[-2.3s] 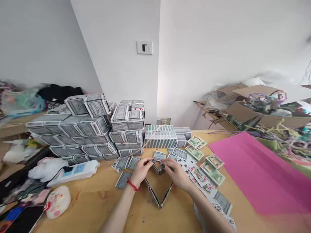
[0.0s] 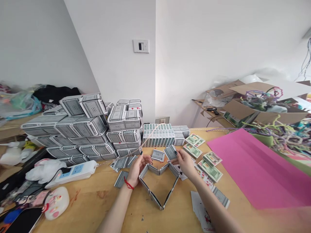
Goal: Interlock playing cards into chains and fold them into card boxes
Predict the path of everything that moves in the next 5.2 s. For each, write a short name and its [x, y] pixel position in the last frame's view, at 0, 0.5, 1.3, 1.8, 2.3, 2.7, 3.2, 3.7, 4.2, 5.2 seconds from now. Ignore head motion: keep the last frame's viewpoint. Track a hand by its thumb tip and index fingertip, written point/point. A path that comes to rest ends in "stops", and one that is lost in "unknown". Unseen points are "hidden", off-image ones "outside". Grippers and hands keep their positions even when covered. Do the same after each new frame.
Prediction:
gray-backed playing card: [171, 153] [161, 157] [156, 160] [156, 156] stops
gray-backed playing card: hidden hidden [177, 157] [176, 148] [170, 152] [166, 156] stops
left hand: [144, 155]/[150, 158] [156, 163]/[156, 159] [152, 159]/[155, 159] [153, 156]/[151, 156] [154, 157]/[153, 154] [154, 157]/[154, 155] [154, 156]/[153, 156] [155, 155]/[153, 156] [155, 158]/[158, 155] [156, 156]/[158, 155]
right hand: [176, 152]/[173, 153] [168, 159]/[164, 158] [177, 162]/[180, 154] [174, 153]/[174, 150] [174, 154]/[175, 159] [169, 156]/[170, 161] [167, 156]/[169, 162] [168, 154]/[170, 161] [168, 154]/[170, 161] [165, 155]/[167, 161]

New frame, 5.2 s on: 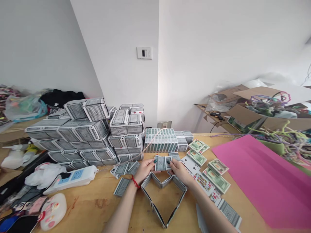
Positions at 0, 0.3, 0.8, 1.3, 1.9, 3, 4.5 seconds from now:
gray-backed playing card: [159, 163] [159, 163] [154, 159] [157, 159] stops
gray-backed playing card: [168, 163] [167, 162] [162, 156] [165, 157] [164, 158] [164, 158] [164, 162]
gray-backed playing card: [174, 156] [174, 156] [174, 157] [173, 156] [173, 160] [174, 157] [171, 162]
left hand: [158, 162]/[160, 161] [158, 163]/[160, 162] [154, 160]/[154, 157] [157, 162]/[157, 158] [157, 163]/[157, 159] [156, 161]/[155, 161] [156, 162]/[155, 163]
right hand: [168, 162]/[170, 168] [169, 161]/[170, 168] [176, 162]/[176, 153] [175, 162]/[174, 151] [171, 165]/[171, 159] [177, 155]/[175, 156] [168, 162]/[169, 163]

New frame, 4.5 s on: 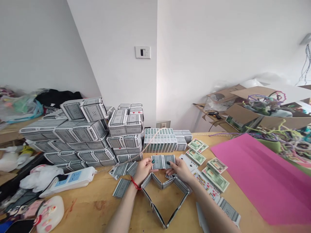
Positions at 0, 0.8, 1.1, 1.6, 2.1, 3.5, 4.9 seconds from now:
gray-backed playing card: [170, 162] [170, 162] [169, 161] [171, 161] [171, 161] [166, 159] [163, 169]
gray-backed clubs playing card: hidden hidden hidden hidden hidden [174, 173] [171, 150]
left hand: [156, 162]/[154, 163] [157, 163]/[154, 165] [155, 162]/[152, 165] [157, 162]/[155, 165] [157, 163]/[155, 164] [153, 161]/[152, 155] [150, 157]/[149, 155]
right hand: [168, 162]/[168, 163] [167, 162]/[168, 163] [166, 162]/[167, 163] [168, 161]/[170, 161] [168, 161]/[169, 162] [181, 182]/[178, 167] [179, 153]/[177, 156]

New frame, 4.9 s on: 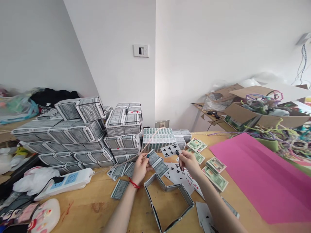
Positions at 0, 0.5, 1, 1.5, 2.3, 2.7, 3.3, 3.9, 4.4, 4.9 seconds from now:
gray-backed playing card: [154, 159] [151, 158] [151, 158] [151, 159] [154, 160] [162, 150] [158, 148] [150, 145] stops
gray-backed clubs playing card: [171, 150] [174, 152] [170, 162] [169, 163] [162, 170] [164, 164] [160, 162] [155, 156] stops
gray-backed playing card: hidden hidden hidden hidden hidden hidden hidden [160, 166] [162, 168] [169, 158]
left hand: [149, 158]/[148, 156] [148, 158]/[146, 153] [147, 157]/[145, 152] [148, 157]/[145, 152] [151, 159]/[151, 154] [155, 162]/[156, 159] [155, 161]/[156, 160] [150, 158]/[151, 158] [153, 159]/[153, 159] [151, 159]/[151, 161]
right hand: [178, 153]/[176, 156] [178, 155]/[177, 152] [176, 161]/[172, 160] [176, 161]/[170, 160] [171, 169]/[164, 168] [173, 162]/[169, 163] [170, 158]/[165, 159] [162, 171]/[160, 169] [161, 171]/[158, 164] [170, 167]/[170, 155]

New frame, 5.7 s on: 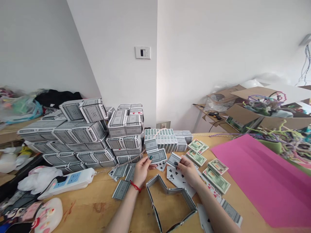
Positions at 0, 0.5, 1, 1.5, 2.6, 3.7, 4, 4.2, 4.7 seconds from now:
gray-backed playing card: [151, 146] [151, 146] [156, 149] [156, 150] [159, 150] [155, 155] [155, 154] [156, 152] [155, 149]
gray-backed clubs playing card: [157, 156] [157, 156] [159, 160] [159, 162] [159, 164] [157, 169] [157, 168] [157, 166] [155, 161]
gray-backed playing card: [174, 161] [174, 161] [173, 161] [173, 162] [170, 165] [169, 168] [168, 167] [168, 165] [167, 161]
left hand: [152, 159]/[152, 159] [152, 160]/[152, 160] [155, 162]/[154, 169] [155, 163]/[153, 171] [156, 164]/[154, 172] [157, 164]/[150, 150] [155, 161]/[150, 148] [159, 165]/[150, 148] [156, 163]/[151, 152]
right hand: [176, 163]/[174, 161] [176, 163]/[174, 161] [177, 161]/[174, 161] [178, 160]/[176, 162] [174, 162]/[173, 164] [171, 165]/[170, 166] [171, 164]/[170, 164] [172, 161]/[171, 161] [177, 188]/[173, 172]

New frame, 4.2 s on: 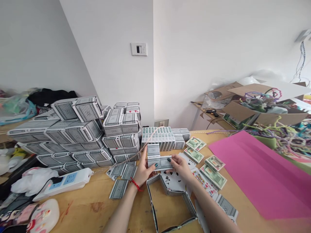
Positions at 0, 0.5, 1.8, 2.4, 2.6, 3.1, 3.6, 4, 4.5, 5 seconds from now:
gray-backed playing card: [154, 150] [152, 147] [160, 157] [160, 157] [160, 157] [160, 158] [161, 161] [162, 162] [160, 159] [162, 161]
gray-backed clubs playing card: [155, 164] [153, 159] [149, 160] [149, 160] [148, 160] [149, 161] stops
gray-backed playing card: [166, 163] [165, 158] [148, 172] stops
gray-backed playing card: hidden [169, 175] [179, 156] [177, 157] [176, 157] [174, 161] [175, 164] [175, 166] [173, 160] [175, 162]
left hand: [156, 163]/[147, 146] [154, 161]/[149, 151] [147, 156]/[148, 154] [147, 157]/[148, 154] [147, 156]/[147, 154] [147, 157]/[148, 154] stops
right hand: [170, 159]/[169, 159] [174, 185]/[171, 169] [177, 156]/[182, 158] [179, 158]/[178, 156] [178, 158]/[176, 155] [177, 160]/[173, 161] [178, 162]/[175, 166] [178, 163]/[175, 167] [175, 160]/[175, 162] [177, 161]/[174, 165]

